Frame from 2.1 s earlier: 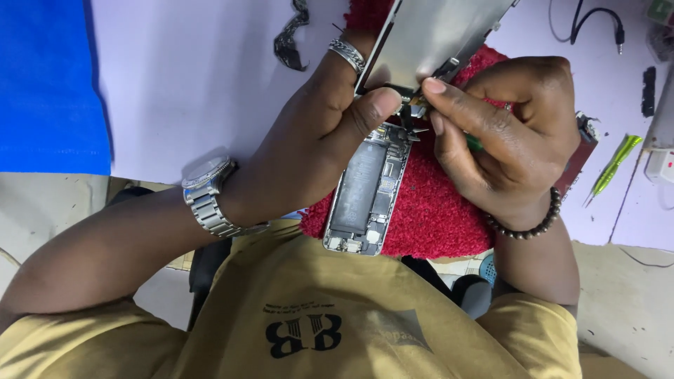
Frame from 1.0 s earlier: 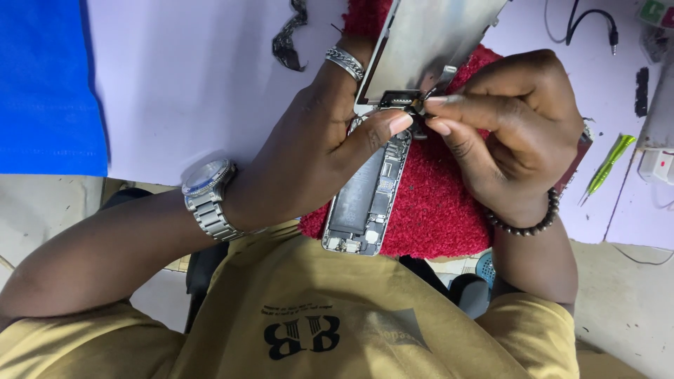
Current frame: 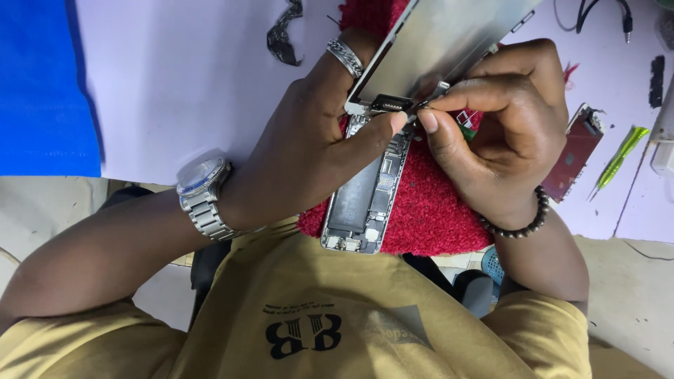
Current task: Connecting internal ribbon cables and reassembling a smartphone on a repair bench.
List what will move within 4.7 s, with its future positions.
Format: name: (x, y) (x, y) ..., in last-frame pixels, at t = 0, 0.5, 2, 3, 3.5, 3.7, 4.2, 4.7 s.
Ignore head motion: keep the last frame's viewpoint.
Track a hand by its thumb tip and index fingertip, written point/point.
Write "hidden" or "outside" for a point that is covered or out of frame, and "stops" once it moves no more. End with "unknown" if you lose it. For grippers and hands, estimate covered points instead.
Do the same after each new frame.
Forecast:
white phone screen assembly with metal backplate: (440, 38) (435, 31) (398, 37) (425, 43) (417, 56) (411, 57) (420, 51) (417, 48)
left hand: (404, 113)/(399, 70) (405, 106)/(394, 54) (396, 97)/(386, 59) (406, 112)/(402, 68) (409, 109)/(401, 52) (401, 106)/(392, 60) (398, 106)/(375, 60) (401, 108)/(383, 68)
right hand: (426, 110)/(439, 98) (436, 113)/(445, 98) (397, 127)/(415, 98) (419, 104)/(482, 79) (422, 108)/(473, 63) (442, 111)/(465, 55) (512, 90)/(501, 43) (490, 83)/(479, 50)

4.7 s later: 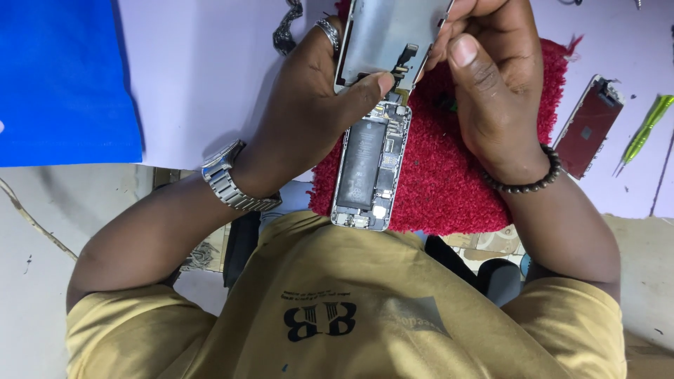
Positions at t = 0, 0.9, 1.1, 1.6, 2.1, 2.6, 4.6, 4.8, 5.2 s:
white phone screen assembly with metal backplate: (395, 23) (409, 27) (412, 29) (408, 57) (410, 68) (409, 66) hidden (401, 69) (395, 67)
left hand: (387, 80)/(370, 48) (390, 87)/(372, 58) (402, 95)/(387, 42) (423, 80)/(396, 36) (415, 99)/(407, 92) (412, 101)/(386, 60) unknown
right hand: (459, 43)/(452, 19) (437, 50)/(453, 49) (444, 43)/(454, 49) (449, 46)/(456, 77) (448, 71)/(451, 86) (443, 71)/(451, 85) (401, 178)/(402, 156) stops

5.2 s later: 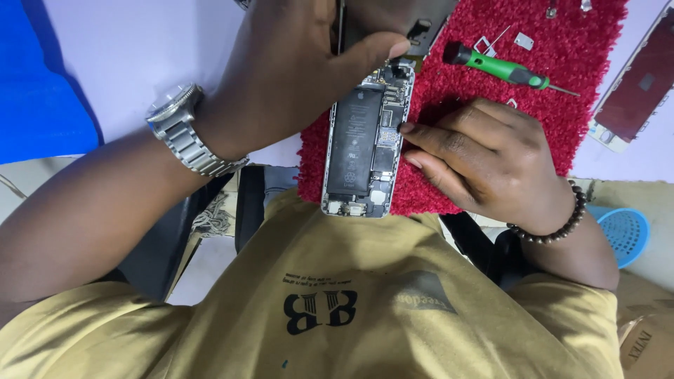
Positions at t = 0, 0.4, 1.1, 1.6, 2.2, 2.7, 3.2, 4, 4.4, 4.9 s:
white phone screen assembly with metal backplate: (395, 13) (441, 17) (457, 102) (416, 156) (413, 212) (412, 224) (392, 80) (368, 34) (359, 57) (341, 16)
left hand: (402, 41)/(377, 41) (405, 58)/(393, 50) (388, 86)/(420, 46) (401, 106)/(431, 80) (417, 175)/(443, 117) (429, 245)/(449, 129) (433, 141)/(466, 114) (443, 109)/(443, 91) (453, 129)/(448, 116) (455, 114)/(429, 93)
right hand: (407, 155)/(407, 130) (405, 154)/(407, 129) (409, 159)/(411, 133) (445, 158)/(458, 149) (471, 152)/(464, 123) (475, 155)/(466, 149) (487, 134)/(462, 126) (463, 136)/(469, 109) (468, 126)/(479, 123) (460, 146)/(491, 134)

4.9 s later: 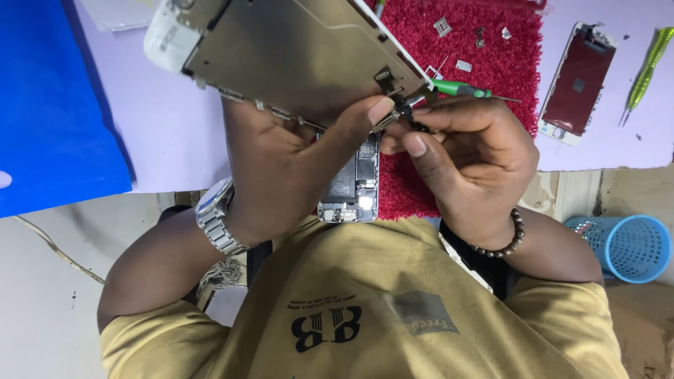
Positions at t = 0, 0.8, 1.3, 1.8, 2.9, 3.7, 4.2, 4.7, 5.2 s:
white phone screen assembly with metal backplate: (300, 53) (355, 50) (387, 37) (391, 31) (387, 22) (383, 24) (398, 18) (402, 17) (402, 9)
left hand: (387, 106)/(369, 96) (367, 78)/outside (372, 105)/(367, 41) (378, 87)/(377, 78) (350, 59)/(337, 52) (346, 55)/(333, 41) (352, 66)/(341, 54) (355, 69)/(343, 56) (353, 69)/(344, 59)
right hand: (409, 137)/(429, 124) (418, 60)/(429, 25) (424, 19)/(437, 29) (429, 11)/(437, 32) (423, 15)/(430, 1) (458, 13)/outside (403, 60)/(410, 38) (391, 79)/(402, 76) (378, 99)/(388, 99)

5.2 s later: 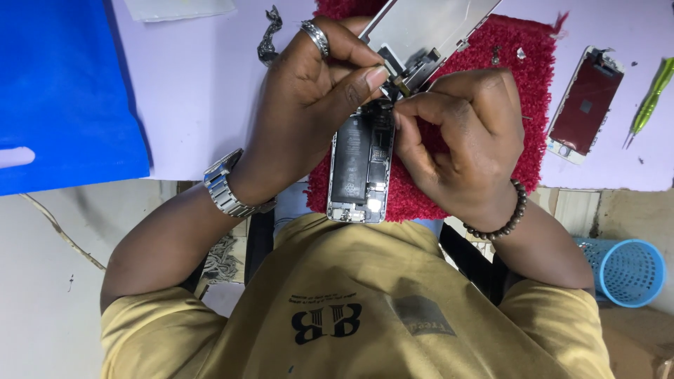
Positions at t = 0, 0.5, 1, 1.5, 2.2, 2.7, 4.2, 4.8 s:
white phone screen assembly with metal backplate: (432, 23) (436, 26) (441, 26) (448, 26) (451, 29) (453, 31) (458, 25) (466, 27)
left hand: (380, 76)/(371, 65) (384, 79)/(373, 70) (385, 83)/(372, 73) (385, 84)/(376, 73) (388, 88)/(378, 77) (393, 96)/(385, 89) (389, 101)/(382, 93) (392, 105)/(382, 95)
right hand: (402, 106)/(410, 106) (396, 106)/(405, 112) (409, 126)/(422, 101) (385, 141)/(396, 104) (415, 106)/(445, 86) (419, 105)/(435, 99) (408, 135)/(409, 116) (435, 135)/(424, 122)

